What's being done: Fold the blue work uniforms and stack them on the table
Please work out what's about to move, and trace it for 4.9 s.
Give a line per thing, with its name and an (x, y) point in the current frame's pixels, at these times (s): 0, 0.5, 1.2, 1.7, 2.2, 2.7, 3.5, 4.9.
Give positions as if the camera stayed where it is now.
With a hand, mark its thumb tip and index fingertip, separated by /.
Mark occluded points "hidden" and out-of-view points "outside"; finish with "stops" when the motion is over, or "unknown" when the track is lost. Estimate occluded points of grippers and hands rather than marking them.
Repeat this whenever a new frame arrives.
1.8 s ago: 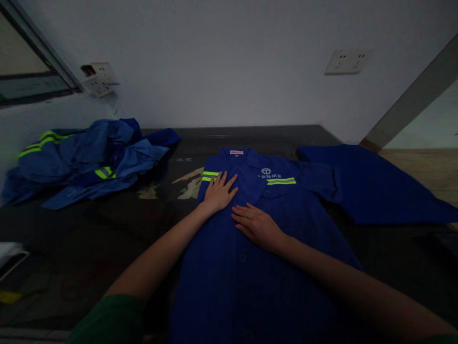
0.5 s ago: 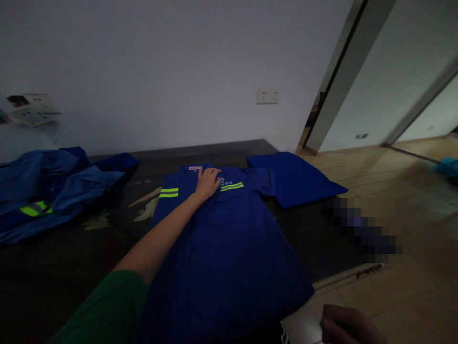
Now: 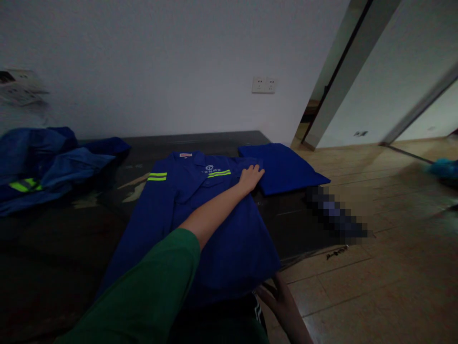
dark blue work shirt with reflective stripes: (215, 227) (211, 234) (188, 228) (185, 226) (183, 227) (183, 219) (182, 216) (183, 215)
left hand: (257, 175)/(264, 173) (217, 152)/(217, 148) (164, 179)/(163, 164) (160, 181)/(164, 175) (168, 192)/(175, 184) (166, 193)/(174, 190) (177, 197)/(179, 189) (155, 179)/(152, 177)
right hand: (260, 287)/(260, 268) (269, 310)/(276, 299) outside/(170, 339) outside (178, 192)/(168, 195) (179, 186)/(176, 187) (178, 190)/(178, 188) (195, 166)/(198, 161)

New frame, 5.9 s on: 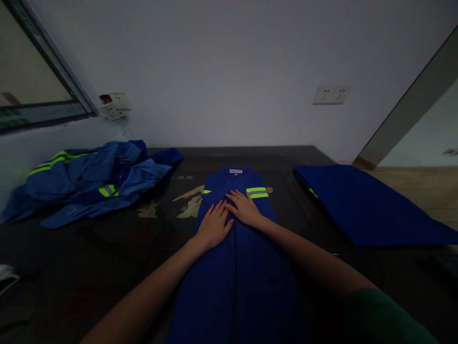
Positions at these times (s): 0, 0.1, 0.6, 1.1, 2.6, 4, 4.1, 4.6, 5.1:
left hand: (232, 220)/(230, 206) (232, 217)/(233, 204) (246, 235)/(252, 217) (245, 235)/(253, 217) (241, 232)/(253, 218) (234, 224)/(234, 223) (235, 222)/(234, 224) (236, 215)/(239, 212) (239, 218)/(241, 213)
right hand: (226, 204)/(225, 195) (233, 192)/(232, 185) (252, 175)/(256, 176) (248, 178)/(254, 179) (245, 179)/(256, 172) (232, 208)/(237, 210) (232, 206)/(238, 210) (245, 211)/(244, 212) (246, 216)/(247, 218)

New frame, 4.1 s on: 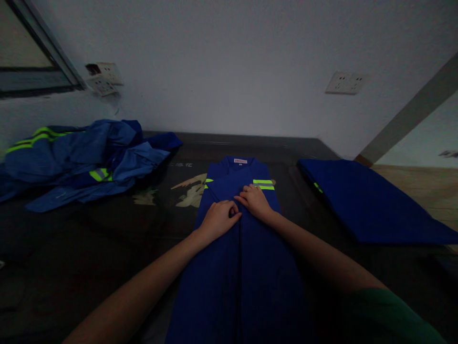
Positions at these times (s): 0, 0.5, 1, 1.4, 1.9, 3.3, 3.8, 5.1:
dark blue work shirt with reflective stripes: (239, 234) (240, 237) (240, 239) (241, 238) (241, 239) (240, 240) (240, 239) (242, 269)
left hand: (238, 214)/(237, 215) (239, 206)/(242, 204) (242, 210)/(244, 205) (241, 204)/(238, 207) (239, 200)/(240, 206) (241, 214)/(241, 213) (237, 217)/(243, 213) outside
right hand: (234, 197)/(240, 201) (249, 202)/(248, 204) (249, 208)/(250, 210) (255, 207)/(256, 209) (256, 207)/(257, 209) (250, 209)/(251, 211) (251, 207)/(245, 207) outside

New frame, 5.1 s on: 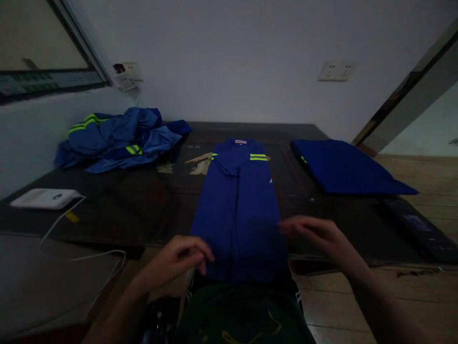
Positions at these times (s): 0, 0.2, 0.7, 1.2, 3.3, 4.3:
dark blue work shirt with reflective stripes: (238, 203) (238, 203) (239, 212) (240, 210) (243, 206) (244, 212)
left hand: (205, 252)/(209, 258) (191, 270)/(189, 267) (204, 279)/(204, 273) unknown
right hand: (292, 224)/(282, 227) (293, 276)/(290, 279) (274, 274)/(270, 263) (277, 281)/(271, 268) (293, 285)/(283, 269) (293, 290)/(293, 277)

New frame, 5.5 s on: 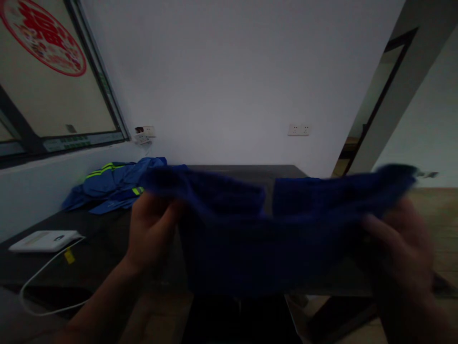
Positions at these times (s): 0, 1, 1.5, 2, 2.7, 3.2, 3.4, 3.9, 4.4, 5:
dark blue work shirt with reflective stripes: (268, 234) (242, 234) (241, 241) (241, 240) (239, 230) (236, 214) stops
left hand: (193, 183)/(193, 172) (217, 196)/(217, 195) (214, 204)/(212, 204) unknown
right hand: (343, 196)/(344, 168) (254, 195)/(253, 193) (257, 202)/(257, 204) (257, 202)/(259, 198) (246, 217)/(245, 207) (241, 214)/(242, 205) (251, 229)/(250, 216) (240, 235)/(240, 219) (256, 242)/(254, 226) (242, 243)/(238, 228)

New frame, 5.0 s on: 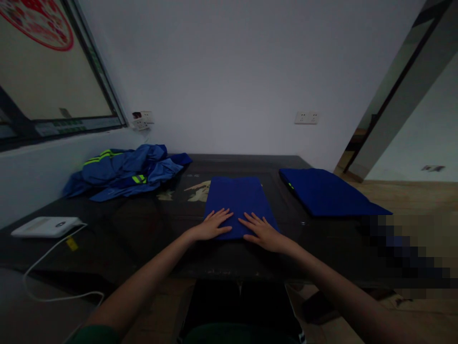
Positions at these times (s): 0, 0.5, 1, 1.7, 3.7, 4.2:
dark blue work shirt with reflective stripes: (238, 205) (237, 207) (241, 209) (341, 179) (306, 184) (306, 184)
lighter blue work jacket with neon stripes: (125, 172) (125, 172) (125, 172) (125, 172) (133, 168) (129, 149)
left hand: (229, 225)/(232, 212) (216, 195)/(215, 195) (224, 193)/(222, 184) (312, 165)/(303, 154) (130, 169)/(125, 166) (100, 106)/(97, 101)
right hand: (244, 233)/(240, 218) (265, 201)/(267, 196) (269, 196)/(262, 187) unknown

